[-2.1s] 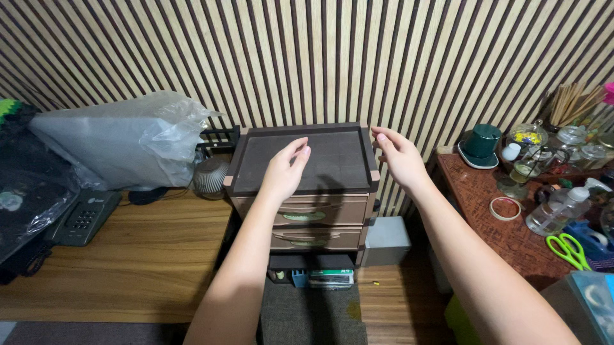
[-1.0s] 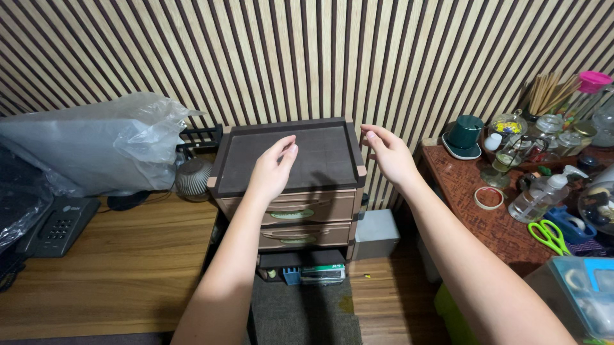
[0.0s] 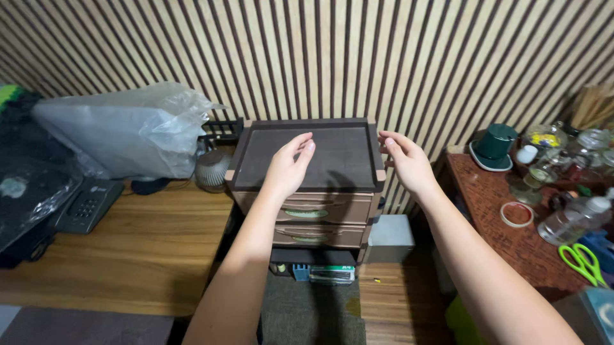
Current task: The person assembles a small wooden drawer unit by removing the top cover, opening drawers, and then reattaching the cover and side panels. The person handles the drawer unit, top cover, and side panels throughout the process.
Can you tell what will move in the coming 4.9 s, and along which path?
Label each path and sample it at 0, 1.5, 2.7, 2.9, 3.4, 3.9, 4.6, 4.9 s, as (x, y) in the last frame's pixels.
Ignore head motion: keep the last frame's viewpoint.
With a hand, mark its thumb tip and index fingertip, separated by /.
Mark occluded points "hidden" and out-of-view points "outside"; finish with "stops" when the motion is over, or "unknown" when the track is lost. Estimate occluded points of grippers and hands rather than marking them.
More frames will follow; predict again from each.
shallow brown drawer with tape roll and patterned box: (304, 207) (335, 202) (322, 219) (326, 222) (327, 228) (324, 233) (332, 260) (339, 279)
left hand: (312, 144)/(309, 134) (296, 202)/(295, 203) (273, 228)/(270, 228) (245, 223)/(240, 232) (248, 225)/(243, 237) (247, 232)/(241, 242) (247, 264)/(246, 271) (239, 267)/(237, 273)
right hand: (389, 139)/(379, 133) (337, 201)/(332, 206) (326, 246)/(333, 242) (327, 248)/(334, 244) (383, 191)/(400, 192) (388, 204)/(396, 209) (398, 227)/(403, 230) (421, 271)/(427, 275)

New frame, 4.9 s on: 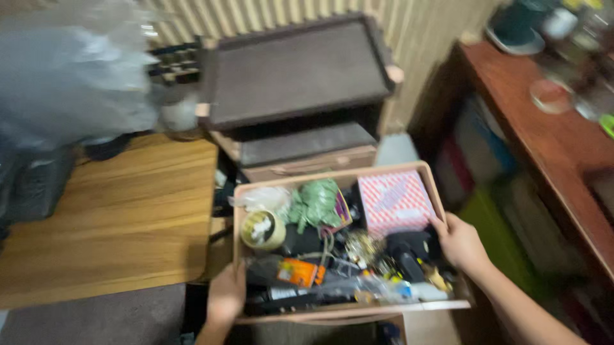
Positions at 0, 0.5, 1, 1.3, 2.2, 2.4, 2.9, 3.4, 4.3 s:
shallow brown drawer with tape roll and patterned box: (342, 243) (434, 302) (481, 310) (473, 293) (480, 281) (477, 275) (437, 274) stops
deep brown drawer with hair dryer and tools: (309, 166) (309, 166) (309, 166) (309, 166) (309, 166) (309, 166) (309, 166) (309, 166) (326, 169)
left hand: (242, 261)/(240, 267) (338, 281)/(333, 285) (416, 251)/(405, 257) (425, 225)/(414, 229) (443, 217)/(429, 216) (445, 219)/(430, 211) (441, 196)/(436, 191) (314, 168)/(312, 167) (306, 176)/(304, 175)
right hand: (431, 216)/(435, 219) (599, 342)/outside outside (588, 344)/outside outside (549, 343)/outside (485, 243)/(486, 242) (357, 175)/(358, 173) (312, 177)/(315, 173)

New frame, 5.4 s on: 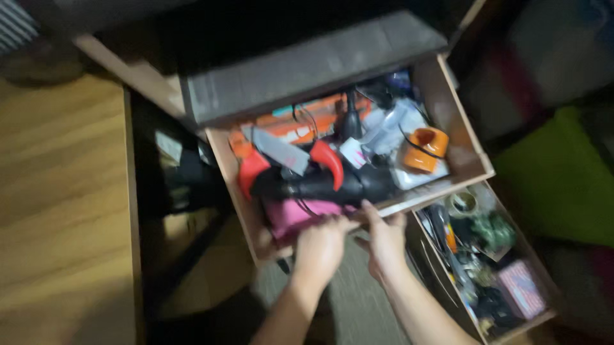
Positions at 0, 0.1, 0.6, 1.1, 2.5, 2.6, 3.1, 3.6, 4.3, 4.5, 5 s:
deep brown drawer with hair dryer and tools: (343, 158) (341, 135) (340, 142) (351, 163) (456, 266) (459, 262) (472, 283) (480, 264) stops
left hand: (341, 217)/(340, 218) (344, 220)/(343, 224) (351, 202)/(341, 203) (271, 109)/(268, 111) (470, 210)/(458, 209) (471, 206)/(459, 206) (494, 246)/(495, 221) (480, 161)/(490, 124) outside outside outside
right hand: (368, 193)/(375, 190) (368, 188)/(383, 185) (371, 198)/(377, 188) (380, 211)/(383, 203) (515, 331)/(522, 325) (515, 330)/(523, 326) (538, 323)/(554, 314) (590, 195)/(579, 160) outside/(351, 3) outside/(391, 6) outside

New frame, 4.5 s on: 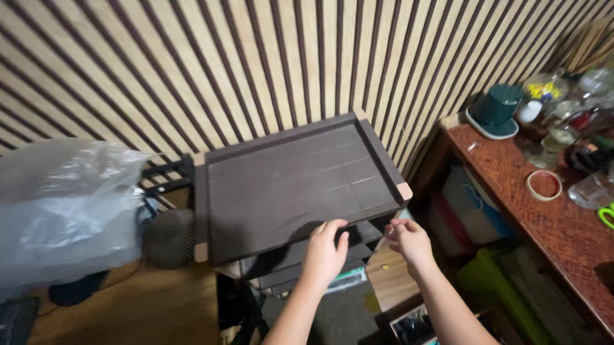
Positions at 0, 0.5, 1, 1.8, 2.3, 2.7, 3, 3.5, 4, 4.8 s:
dark brown top cover with tan corners: (296, 187) (291, 189) (296, 192) (309, 192) (312, 186) (313, 170) (304, 172) (300, 177) (304, 183) (304, 197)
left hand: (345, 233)/(343, 223) (390, 198)/(398, 170) (407, 212)/(406, 211) (401, 221)/(393, 219) (404, 220)/(396, 218) (364, 124)/(364, 122) (333, 123)/(330, 116) (338, 128)/(331, 121) (337, 131)/(329, 129) (205, 220)/(190, 219)
right hand: (397, 222)/(391, 224) (393, 201)/(401, 189) (404, 198)/(401, 192) (412, 197)/(407, 190) (411, 213)/(411, 208) (407, 141)/(402, 143) (355, 128)/(364, 123) (347, 129)/(359, 126) (346, 131)/(354, 124) (261, 173)/(257, 161)

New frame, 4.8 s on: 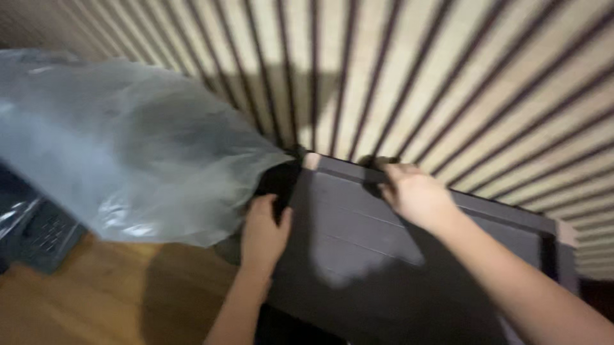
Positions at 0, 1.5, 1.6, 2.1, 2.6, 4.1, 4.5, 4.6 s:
dark brown top cover with tan corners: (422, 268) (400, 270) (403, 274) (313, 299) (324, 270) (305, 283) (298, 304) (299, 300)
left hand: (287, 209)/(272, 195) (307, 212)/(292, 204) (308, 212)/(292, 205) (190, 312)/(191, 296) (246, 292)/(243, 286) (228, 309)/(223, 289) (180, 281)/(182, 268) (206, 267)/(191, 258)
right hand: (386, 190)/(390, 168) (321, 178)/(324, 157) (323, 179)/(325, 157) (225, 312)/(205, 300) (222, 332)/(217, 313) outside/(170, 321) (206, 248)/(213, 238) (224, 256)/(227, 250)

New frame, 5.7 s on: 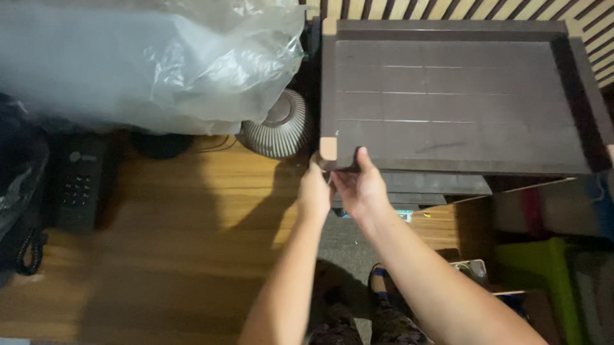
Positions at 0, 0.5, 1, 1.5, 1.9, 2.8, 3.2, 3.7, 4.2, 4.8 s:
dark brown top cover with tan corners: (460, 99) (457, 102) (464, 105) (463, 117) (460, 141) (459, 139) (450, 138) (450, 124) (429, 135) (409, 147)
left hand: (329, 171)/(321, 153) (337, 180)/(323, 162) (333, 110)/(329, 136) (346, 108)/(327, 134) (341, 106)/(328, 137) (344, 95)/(337, 129) (326, 99)/(334, 115) (332, 88)/(338, 98) (307, 93)/(309, 122) (487, 51)/(478, 41)
right hand: (365, 150)/(346, 158) (369, 149)/(351, 157) (372, 159)/(356, 166) (382, 81)/(388, 78) (354, 73)/(358, 60) (365, 77)/(351, 52) (362, 68)/(349, 42) (456, 42)/(449, 31) (552, 52)/(581, 54) (547, 55)/(575, 57)

